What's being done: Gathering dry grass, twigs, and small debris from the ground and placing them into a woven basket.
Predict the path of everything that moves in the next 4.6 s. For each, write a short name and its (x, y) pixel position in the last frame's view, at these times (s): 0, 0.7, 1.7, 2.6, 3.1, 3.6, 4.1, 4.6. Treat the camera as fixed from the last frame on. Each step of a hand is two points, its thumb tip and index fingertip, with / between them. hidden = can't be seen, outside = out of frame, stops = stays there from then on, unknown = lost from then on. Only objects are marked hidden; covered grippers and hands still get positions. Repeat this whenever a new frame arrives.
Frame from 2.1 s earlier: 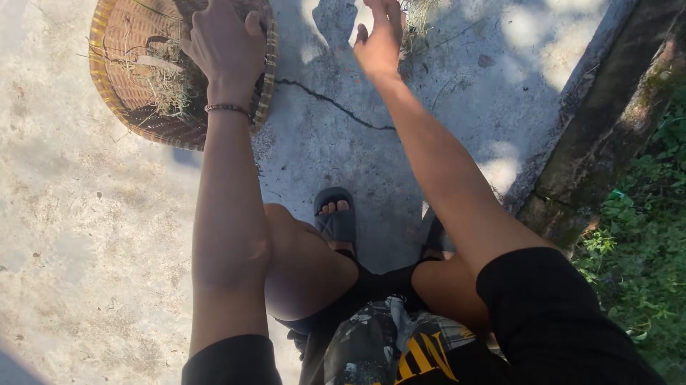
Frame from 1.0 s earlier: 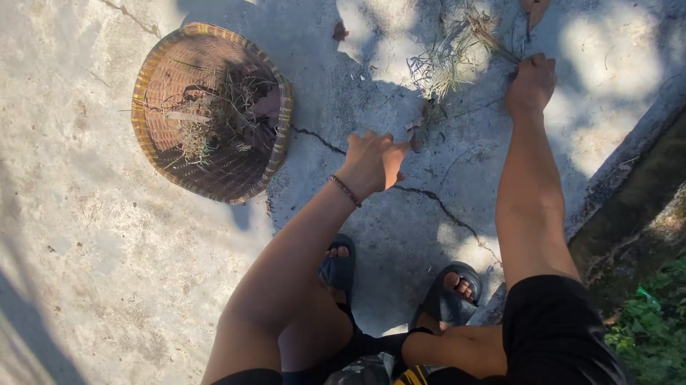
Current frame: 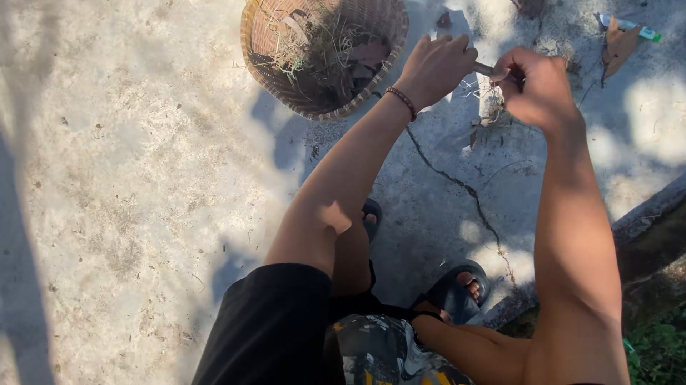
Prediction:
flat wooden stick: (485, 70) (468, 58) (502, 41) (517, 50) (502, 61) (499, 43) (494, 52) hidden
left hand: (459, 64)/(461, 62) (456, 58)/(445, 64) (492, 44)/(475, 56) (510, 55)/(493, 63) (488, 72)/(478, 77) (482, 31)/(483, 58) (471, 15)/(473, 42) (489, 17)/(481, 34)
right hand: (503, 81)/(503, 76) (482, 63)/(478, 58) (515, 46)/(512, 49) (525, 48)/(516, 54) (513, 59)/(508, 62) (514, 43)/(506, 53) (515, 44)/(493, 59) (535, 52)/(524, 54)

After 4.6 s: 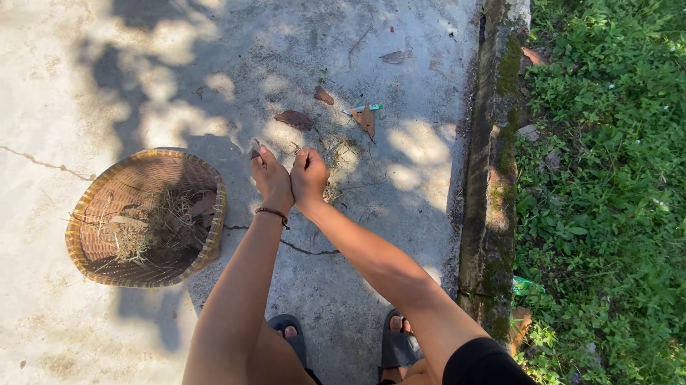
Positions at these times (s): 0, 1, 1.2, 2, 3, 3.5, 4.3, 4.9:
clump of dry grass and twigs: (338, 158) (338, 158) (338, 158) (338, 158) (326, 178) (328, 172) (343, 168) (338, 171)
left hand: (261, 148)/(268, 156) (164, 169)/(150, 161) (220, 172)/(204, 161) (299, 234)/(290, 219) (307, 200)/(308, 159) (318, 180)/(316, 169) (335, 182)/(337, 182) (326, 184)/(323, 183)
right hand: (301, 151)/(298, 155) (195, 166)/(202, 153) (235, 134)/(214, 139) (346, 214)/(358, 190) (347, 194)/(337, 185) (348, 154)/(351, 148) (356, 146)/(359, 145) (367, 142)/(364, 142)

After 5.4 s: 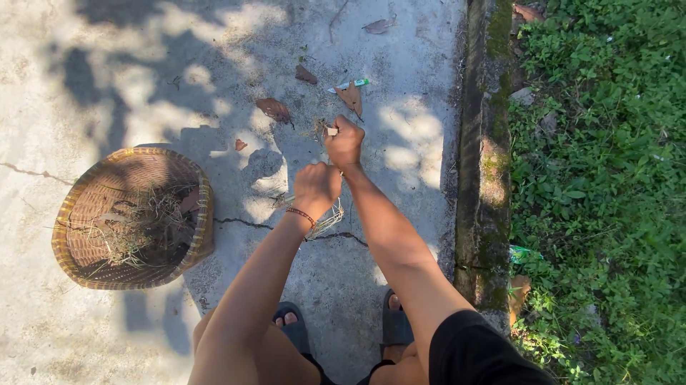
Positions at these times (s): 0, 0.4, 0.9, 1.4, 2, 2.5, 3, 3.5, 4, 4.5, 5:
clump of dry grass and twigs: (327, 160) (336, 154) (331, 166) (340, 162) (319, 174) (280, 154) (270, 160) (253, 163) (262, 153) (289, 153) (286, 153)
left hand: (334, 176)/(332, 180) (338, 177)/(339, 179) (328, 165)/(317, 168) (353, 179)/(346, 185) (313, 162)/(303, 170) (255, 136)/(259, 145) (239, 136)/(239, 145) (189, 149)/(201, 142) (230, 134)/(234, 153) (270, 135)/(276, 134) (280, 137)/(290, 137)
right hand: (331, 126)/(338, 129) (347, 124)/(349, 123) (362, 110)/(376, 120) (358, 122)/(360, 121) (395, 132)/(405, 138) (289, 129)/(287, 124) (283, 177)/(277, 161) (287, 170)/(293, 174) (315, 146)/(322, 154) (291, 109)/(292, 117) (288, 111)/(278, 113)

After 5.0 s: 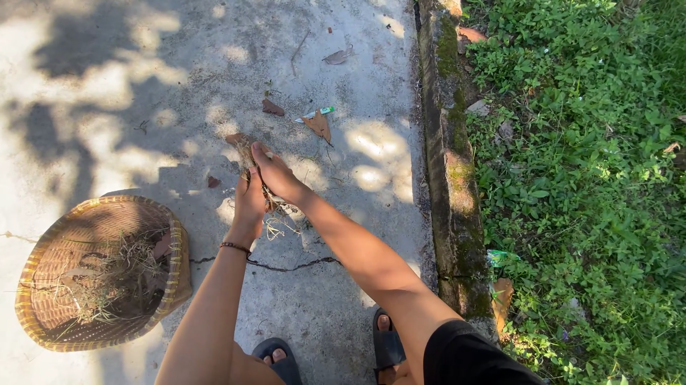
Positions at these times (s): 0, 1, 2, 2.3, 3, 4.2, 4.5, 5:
clump of dry grass and twigs: (260, 184) (161, 196) (127, 274) stops
left hand: (252, 169)/(262, 168) (138, 195)/(156, 191) (242, 195)/(222, 172) (275, 248)/(268, 246) (253, 247)/(239, 243) (275, 267)/(277, 258) (254, 244)/(253, 245) (251, 226)/(238, 241)
right hand: (257, 144)/(248, 146) (250, 194)/(248, 203) (271, 170)/(271, 172) unknown

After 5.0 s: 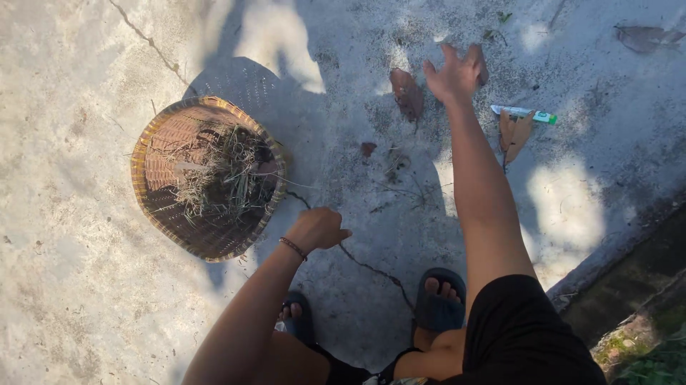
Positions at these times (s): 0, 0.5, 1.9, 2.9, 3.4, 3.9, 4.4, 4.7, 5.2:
large brown dry leaf: (406, 93) hidden (469, 41) (475, 22) (426, 37) (441, 29) (442, 35) (437, 36) (404, 57)
small brown dry leaf: (481, 71) hidden (374, 72) hidden hidden hidden hidden hidden hidden
left hand: (351, 233)/(329, 235) (396, 237)/(374, 231) (362, 65)/(370, 62) unknown
right hand: (418, 67)/(434, 51) (389, 104)/(394, 86) (453, 93)/(466, 65) (457, 70)/(476, 41) (416, 86)/(432, 56) (429, 77)/(446, 51) (427, 82)/(447, 53) (434, 79)/(438, 59) (407, 100)/(423, 59)

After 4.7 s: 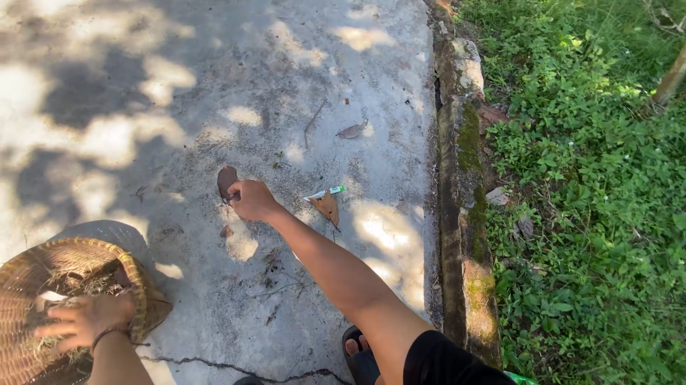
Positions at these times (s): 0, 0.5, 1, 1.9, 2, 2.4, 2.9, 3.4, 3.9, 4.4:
large brown dry leaf: (227, 182) (207, 201) (52, 303) (79, 341) stops
handful of small twigs and grass bits: (270, 273) (270, 273) (270, 273) hidden hidden hidden hidden (295, 272) (214, 223) (201, 236)
left hand: (125, 297)/(84, 302) (208, 216)/(205, 215) (110, 313)/(49, 310) (179, 264)/(157, 254) (178, 270)/(158, 260) (188, 274)/(169, 270) (228, 261)/(213, 255) (245, 268)/(233, 258) (187, 221)/(213, 222) (177, 224)/(197, 221)
right hand: (235, 203)/(232, 192) (217, 221)/(212, 195) (287, 203)/(291, 185) (241, 250)/(261, 225) (223, 250)/(230, 223) (214, 275)/(205, 255) (295, 295)/(278, 297) (296, 270)/(294, 273) (209, 223)/(203, 217) (199, 241)/(185, 229)

